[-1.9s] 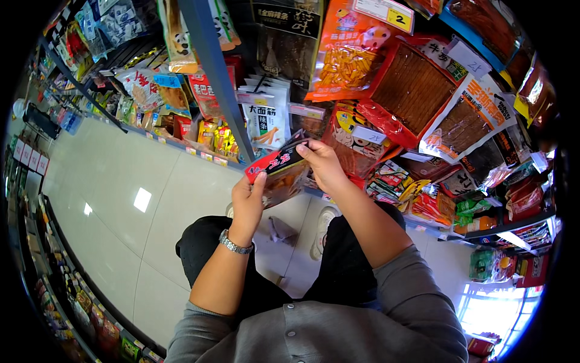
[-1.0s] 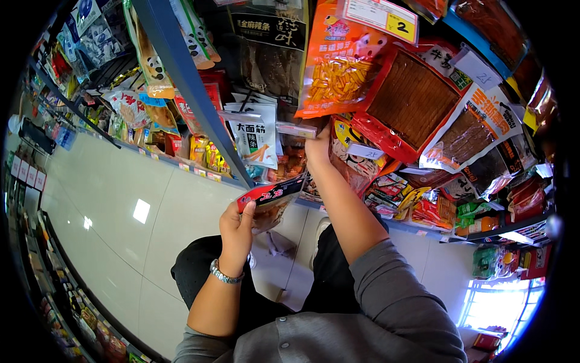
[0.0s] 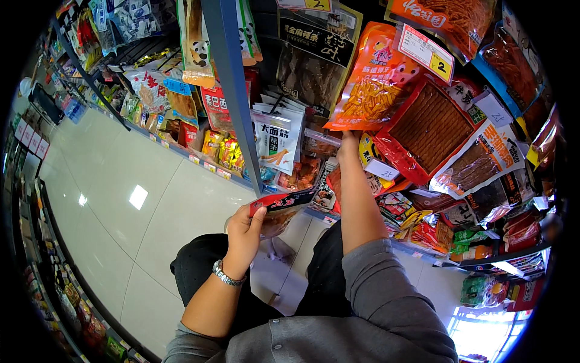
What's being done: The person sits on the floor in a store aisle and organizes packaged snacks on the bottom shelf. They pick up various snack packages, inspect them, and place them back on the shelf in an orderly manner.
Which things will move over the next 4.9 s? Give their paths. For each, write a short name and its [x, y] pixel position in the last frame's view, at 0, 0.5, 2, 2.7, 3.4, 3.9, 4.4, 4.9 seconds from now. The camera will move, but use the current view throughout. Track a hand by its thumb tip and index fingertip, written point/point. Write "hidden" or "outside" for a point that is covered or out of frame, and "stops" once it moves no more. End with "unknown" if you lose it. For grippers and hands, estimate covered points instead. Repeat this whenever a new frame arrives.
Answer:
clear snack packet with red-and-black top: hidden hidden [315, 161] [320, 158] [323, 164] [320, 160] [324, 167] [302, 183]
left hand: [263, 209]/[266, 206] [268, 209]/[273, 205] [272, 210]/[277, 207] [273, 211]/[277, 208] [276, 210]/[280, 206] [274, 210]/[279, 207] [273, 209]/[278, 207] [270, 208]/[274, 203]
right hand: [341, 122]/[356, 118] [326, 128]/[338, 121] [331, 133]/[328, 132] [324, 154]/[337, 145] [331, 149]/[326, 152] [327, 153]/[332, 149] [332, 152]/[327, 148] [318, 174]/[312, 172]

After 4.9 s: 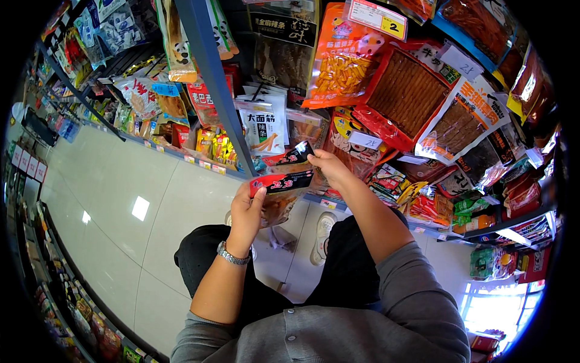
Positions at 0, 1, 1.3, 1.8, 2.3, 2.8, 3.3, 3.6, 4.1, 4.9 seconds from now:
bunch of red-and-black topped snack packets: [279, 195] [272, 189] [273, 193] [274, 194] [274, 194] [272, 194] [271, 201] [286, 226] [303, 235] [293, 230]
clear snack packet with red-and-black top: [306, 127] [306, 127] [306, 127] [306, 127] [305, 134] [308, 140] [290, 157] [286, 170] [352, 180] [369, 179]
left hand: [262, 189]/[266, 184] [252, 185]/[258, 183] [254, 188]/[259, 188] [256, 189]/[260, 187] [256, 189]/[261, 188] [254, 190]/[258, 188] [256, 194]/[259, 192] [276, 214]/[277, 216] [293, 228]/[291, 230] [285, 218]/[283, 221]
right hand: [308, 155]/[303, 155] [334, 128]/[304, 133] [334, 126]/[305, 130] [316, 144]/[324, 136] [319, 127]/[325, 122] [315, 128]/[312, 129] [312, 147]/[311, 149] [319, 140]/[312, 138] [363, 122]/[356, 126] [368, 129]/[362, 131]

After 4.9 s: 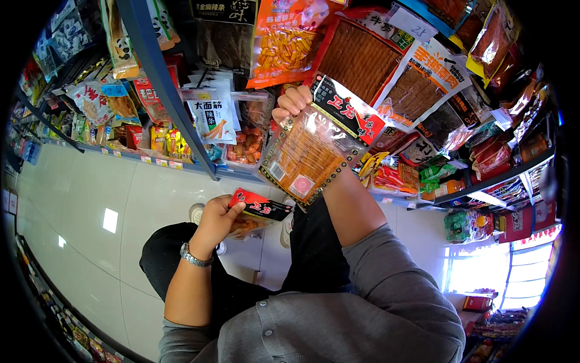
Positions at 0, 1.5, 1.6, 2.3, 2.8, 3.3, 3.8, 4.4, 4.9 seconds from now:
bunch of red-and-black topped snack packets: [255, 215] [257, 215] [258, 219] [262, 235] [262, 229] [262, 227] [260, 225] stops
clear snack packet with red-and-black top: [316, 145] [306, 150] [306, 143] [247, 139] [259, 121] [258, 118] [259, 121] [261, 108] [260, 112]
left hand: [244, 203]/[243, 207] [247, 207]/[245, 213] [249, 212]/[246, 218] [255, 227]/[248, 228] [256, 223]/[248, 223] [255, 221]/[250, 223] [254, 220]/[251, 220] [254, 218]/[250, 219] [251, 217]/[246, 218]
right hand: [317, 100]/[311, 103] [315, 93]/[315, 93] [309, 95]/[307, 95] [271, 127]/[266, 128] [274, 110]/[267, 112] [272, 107]/[266, 110] [275, 108]/[270, 110] [271, 108]/[280, 96] [272, 100]/[271, 102]

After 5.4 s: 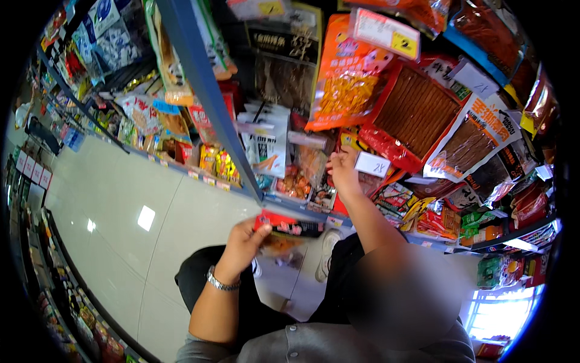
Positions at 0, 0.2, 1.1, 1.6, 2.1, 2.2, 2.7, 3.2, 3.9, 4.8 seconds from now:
bunch of red-and-black topped snack packets: [285, 237] [277, 220] [268, 215] [269, 219] [270, 219] [270, 219] [275, 216] [279, 219] [277, 216] [274, 217]
clear snack packet with red-and-black top: hidden hidden [307, 182] [313, 159] [312, 158] [311, 157] [312, 158] [312, 158] [312, 158] hidden
clear snack packet with red-and-black top: hidden hidden hidden hidden hidden hidden hidden [295, 193] [293, 178] [306, 162]
left hand: [269, 227]/[273, 227] [258, 219]/[263, 215] [248, 212]/[255, 204] [250, 213]/[256, 207] [250, 213]/[257, 209] [250, 213]/[257, 210] [257, 211]/[264, 205] stops
right hand: [332, 154]/[338, 148] [326, 169]/[321, 168] [317, 166]/[312, 168] [322, 140]/[317, 142] [319, 141]/[317, 147] [319, 142]/[319, 148] [314, 186]/[312, 180] [303, 193]/[295, 191] [321, 164]/[315, 162] [327, 141]/[321, 143]

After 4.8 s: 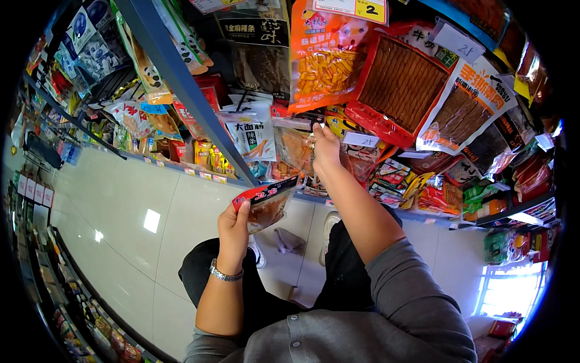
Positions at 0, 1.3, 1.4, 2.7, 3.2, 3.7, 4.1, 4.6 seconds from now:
bunch of red-and-black topped snack packets: [266, 204] [263, 203] [262, 201] [293, 147] stops
clear snack packet with red-and-black top: [295, 146] [294, 133] [294, 133] hidden hidden hidden hidden hidden
left hand: [247, 201]/[256, 196] [243, 201]/[252, 196] [242, 200]/[251, 195] [247, 201]/[246, 191] [251, 200]/[251, 190] [253, 210]/[255, 198] [308, 266]/[307, 245] [354, 245]/[345, 239]
right hand: [315, 124]/[310, 126] [287, 145]/[278, 151] [289, 146]/[277, 154] [314, 119]/[310, 123] [320, 137]/[322, 141] [285, 178]/[285, 173] [296, 210]/[297, 196] [328, 205]/[336, 203]

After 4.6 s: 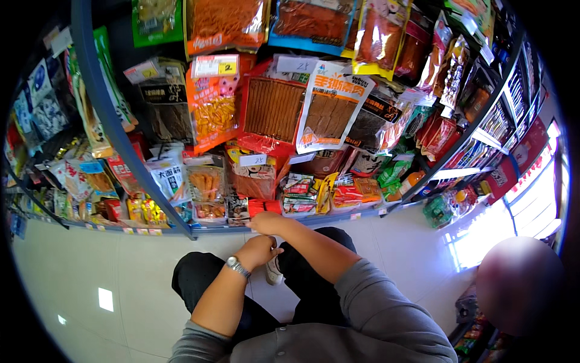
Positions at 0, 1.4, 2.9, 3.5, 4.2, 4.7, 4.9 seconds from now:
white-and-orange dried tofu packet: [330, 111] [327, 108] [346, 118] [296, 146] [269, 162] stops
white-and-orange dried tofu packet: hidden hidden hidden [320, 100] [317, 108] [323, 114] [322, 113]
left hand: [280, 249]/[272, 248] [276, 239]/[274, 230] [284, 170]/[297, 169] [268, 169]/[270, 160] [236, 171]/[248, 164] [237, 171]/[248, 163] unknown
right hand: [247, 224]/[254, 222] [331, 145]/[327, 145] [355, 153]/[355, 151] [330, 166]/[318, 163] [325, 143]/[317, 140] [325, 148]/[320, 142] [327, 148]/[322, 140]

